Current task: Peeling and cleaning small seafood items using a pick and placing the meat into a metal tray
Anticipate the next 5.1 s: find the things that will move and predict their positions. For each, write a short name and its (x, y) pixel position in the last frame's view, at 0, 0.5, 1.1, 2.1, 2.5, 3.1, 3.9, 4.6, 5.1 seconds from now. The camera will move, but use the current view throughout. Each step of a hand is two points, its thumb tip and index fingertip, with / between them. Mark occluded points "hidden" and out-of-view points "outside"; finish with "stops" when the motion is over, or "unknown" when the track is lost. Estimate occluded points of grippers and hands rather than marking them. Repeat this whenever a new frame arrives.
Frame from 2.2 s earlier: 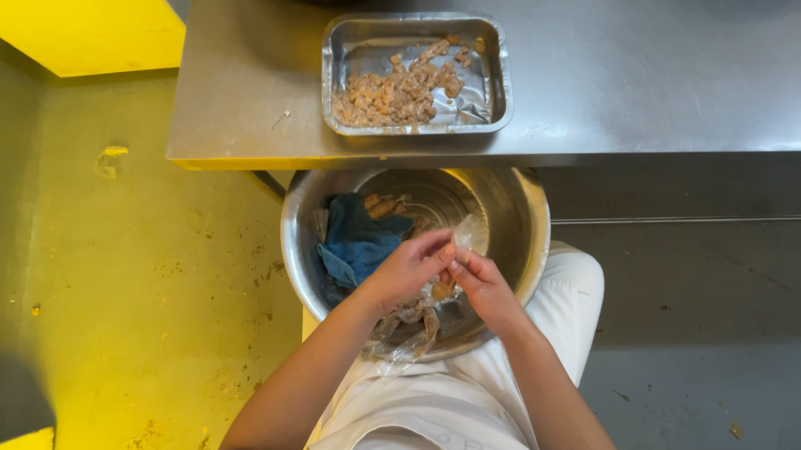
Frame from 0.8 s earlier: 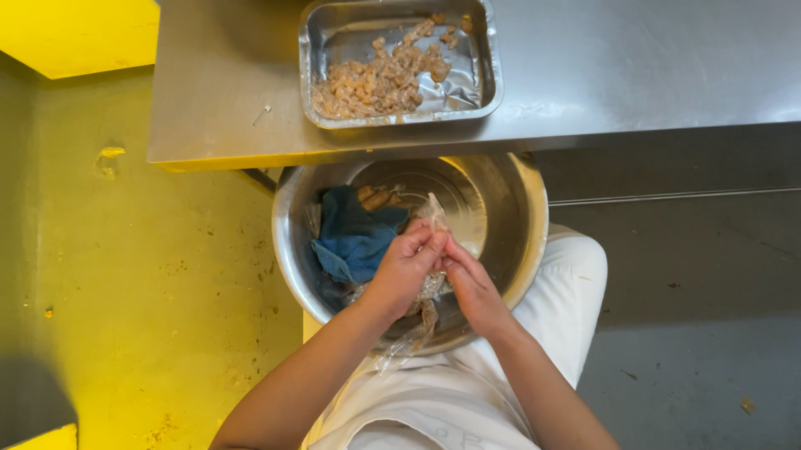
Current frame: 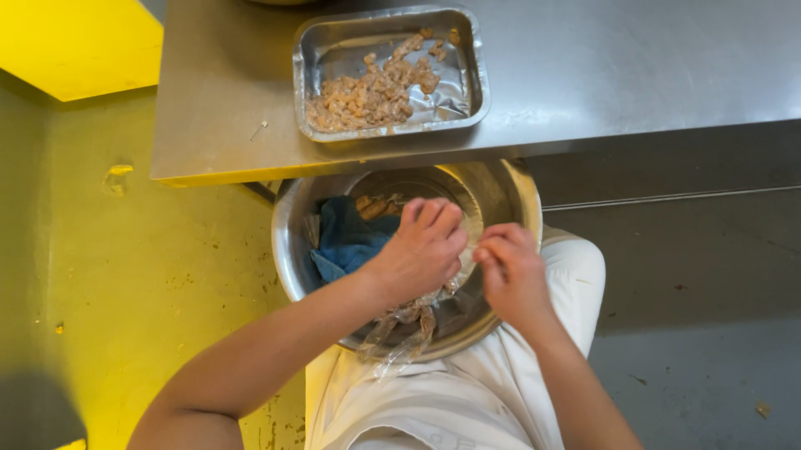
blue cloth: (347, 239) (347, 239) (347, 239) (347, 239) (347, 239) (370, 251) (346, 237) stops
small sausage in clear casing: (483, 262) (520, 274) (436, 273) (428, 300) (433, 284) (419, 264) (416, 230) hidden hidden
small sausage in clear casing: hidden hidden hidden hidden hidden hidden hidden (432, 260) (422, 294)
left hand: (457, 256)/(452, 242) (422, 211)/(420, 164) (433, 249)/(436, 253) (424, 291)/(425, 287) (424, 283)/(427, 275) (413, 267)/(402, 238) (402, 235)/(414, 224) (427, 216)/(434, 214) (393, 200)/(405, 217)
right hand: (480, 252)/(477, 262) (508, 263)/(503, 264) (432, 269)/(434, 260) (429, 292)/(429, 285) (436, 279)/(427, 275) (419, 258)/(412, 254) (452, 256)/(451, 255) (428, 273)/(436, 267) (427, 266)/(417, 271)

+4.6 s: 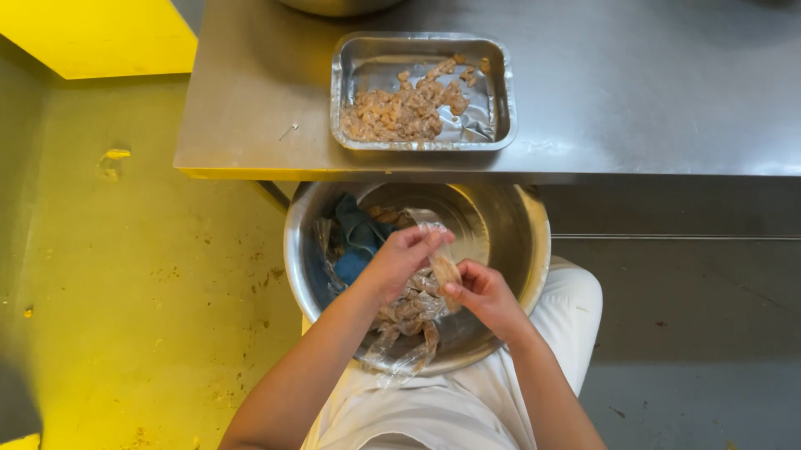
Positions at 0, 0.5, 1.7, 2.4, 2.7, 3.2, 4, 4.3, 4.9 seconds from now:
blue cloth: (358, 239) (358, 239) (358, 239) (358, 239) (358, 239) (358, 239) (358, 239) (358, 239) (392, 246)
small sausage in clear casing: (446, 275) (436, 308) (541, 298) (467, 268) (445, 277) (452, 307) (442, 314) (430, 319) (446, 284)
left hand: (445, 232)/(450, 231) (414, 213)/(424, 231) (450, 130)/(455, 119) (473, 272)/(467, 282) (454, 253)/(456, 259) (485, 164)/(514, 117) (437, 309)/(434, 305) (430, 309)/(430, 304) (392, 251)/(394, 246)
right hand: (441, 287)/(449, 283) (446, 280)/(436, 284) (548, 277)/(541, 288) (458, 267)/(465, 260) (444, 281)/(444, 272) (468, 303)/(470, 294) (441, 306)/(450, 298) (436, 310)/(434, 303) (453, 262)/(442, 264)

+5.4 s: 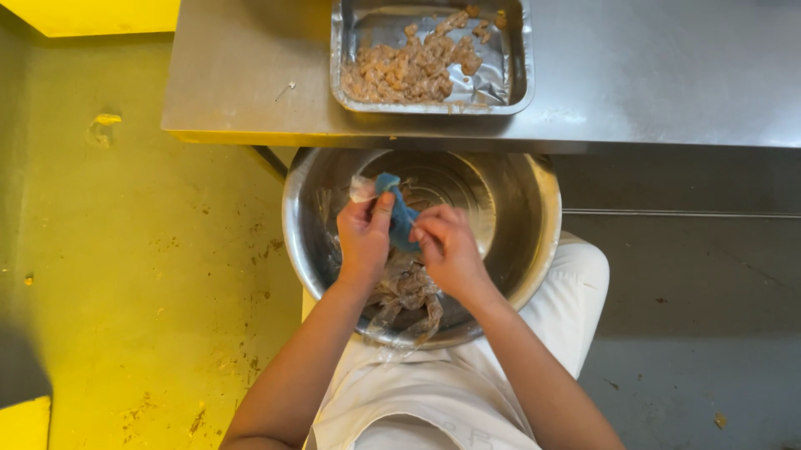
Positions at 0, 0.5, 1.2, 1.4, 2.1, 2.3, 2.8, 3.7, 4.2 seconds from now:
small metal pick: (284, 90) (284, 90) (284, 90) (284, 90) (284, 90) (286, 91) (281, 95) (272, 101) (272, 101)
small sausage in clear casing: (403, 222) (443, 123) hidden hidden hidden hidden hidden hidden hidden
small sausage in clear casing: hidden hidden (437, 274) (440, 283) (445, 256) (457, 259) (439, 256) (454, 256) (450, 256)
left hand: (386, 195)/(390, 193) (380, 116)/(383, 104) (427, 174)/(435, 198) (421, 178)/(431, 204) (343, 133)/(336, 129) (306, 140)/(289, 98) (449, 235)/(440, 239) (458, 243)/(460, 252) (447, 246)/(450, 234)
right hand: (417, 232)/(413, 241) (381, 289)/(392, 277) (446, 236)/(439, 245) (448, 254)/(435, 262) (447, 252)/(438, 264) (455, 250)/(445, 257) (461, 226)/(459, 223) (452, 254)/(457, 256) (452, 257)/(451, 250)

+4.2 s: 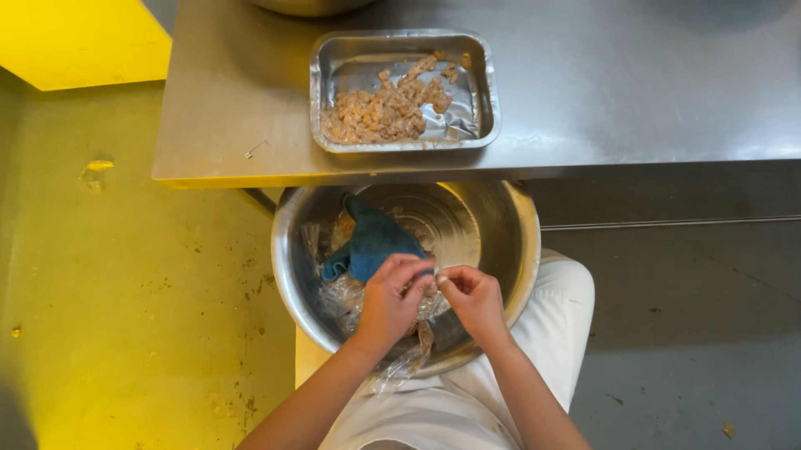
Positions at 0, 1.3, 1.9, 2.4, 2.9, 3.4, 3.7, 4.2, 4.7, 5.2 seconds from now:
blue cloth: (373, 240) (379, 240) (458, 240) (451, 226) stops
small sausage in clear casing: (437, 284) (453, 308) (464, 255) (456, 227) hidden hidden hidden hidden hidden hidden
small sausage in clear casing: hidden hidden hidden hidden (437, 273) (444, 285) (443, 282) (429, 281) (425, 304) (428, 276)
left hand: (432, 276)/(434, 263) (402, 279)/(409, 269) (461, 233)/(465, 223) (402, 214)/(420, 206) (424, 303)/(414, 307) (453, 250)/(460, 272) (446, 253)/(462, 264) (407, 236)/(411, 257) (279, 155)/(273, 155) (336, 191)/(339, 185)
right hand: (440, 284)/(438, 278) (454, 283)/(446, 282) (470, 263)/(464, 259) (422, 295)/(416, 294) (434, 285)/(439, 276) (443, 277)/(433, 282) (439, 269)/(420, 277) (432, 277)/(423, 291) (422, 293)/(416, 300) (452, 261)/(446, 256)

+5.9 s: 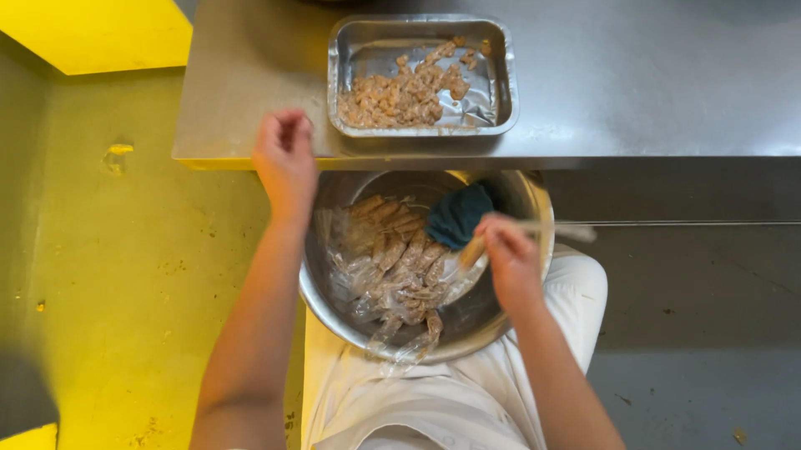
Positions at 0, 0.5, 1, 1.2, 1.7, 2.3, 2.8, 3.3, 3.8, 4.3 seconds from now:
rectangular metal tray of minced meat: (423, 75) (436, 84) (447, 97) stops
blue cloth: (459, 216) (459, 216) (459, 216) (459, 216) (459, 216) (459, 216) (459, 216) (487, 230) (454, 273) (453, 262)
small sausage in clear casing: (472, 251) (518, 166) (459, 259) (451, 274) (453, 294) (437, 324) (473, 297) (495, 283) (464, 264) hidden
left hand: (300, 125)/(300, 117) (317, 101)/(314, 95) (439, 242)/(418, 192) (459, 267)/(467, 279) (454, 295)/(452, 280) (437, 307)/(438, 299) (476, 267)/(475, 262) (476, 245)/(475, 234) (463, 238)/(458, 230) (423, 62)/(402, 11)
right hand: (489, 227)/(482, 230) (546, 138)/(541, 140) (454, 246)/(453, 246) (462, 246)/(454, 243) (457, 289)/(455, 283) (443, 302)/(449, 293) (473, 273)/(466, 277) (504, 260)/(497, 256) (467, 280)/(460, 273) (494, 247)/(485, 229)

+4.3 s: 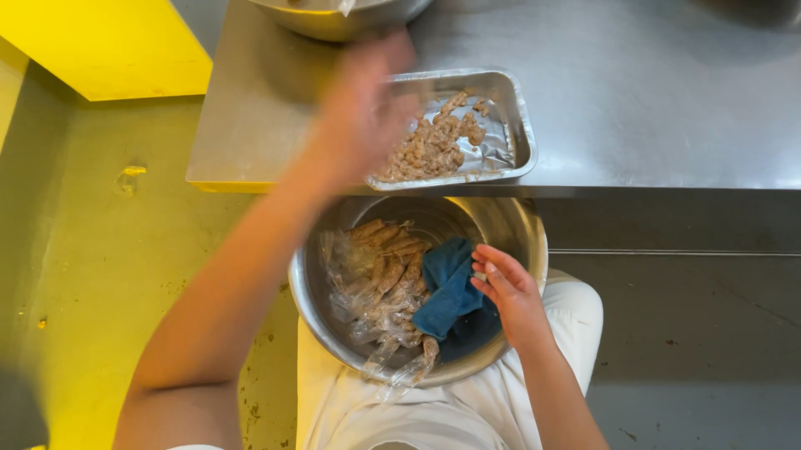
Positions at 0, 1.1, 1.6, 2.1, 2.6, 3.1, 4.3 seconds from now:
small sausage in clear casing: hidden hidden hidden (443, 298) (428, 340) (446, 325) (424, 268)
left hand: (421, 94)/(402, 49) (370, 195)/(369, 192) (440, 303)/(440, 289) (454, 276)/(451, 242) (401, 223)/(410, 242) (435, 303)/(449, 277) (440, 285)/(451, 301)
right hand: (489, 267)/(481, 249) (498, 233)/(500, 218) (432, 323)/(441, 264) (452, 279)/(443, 276) (437, 303)/(432, 309) (437, 290)/(426, 294) (456, 259)/(448, 259)

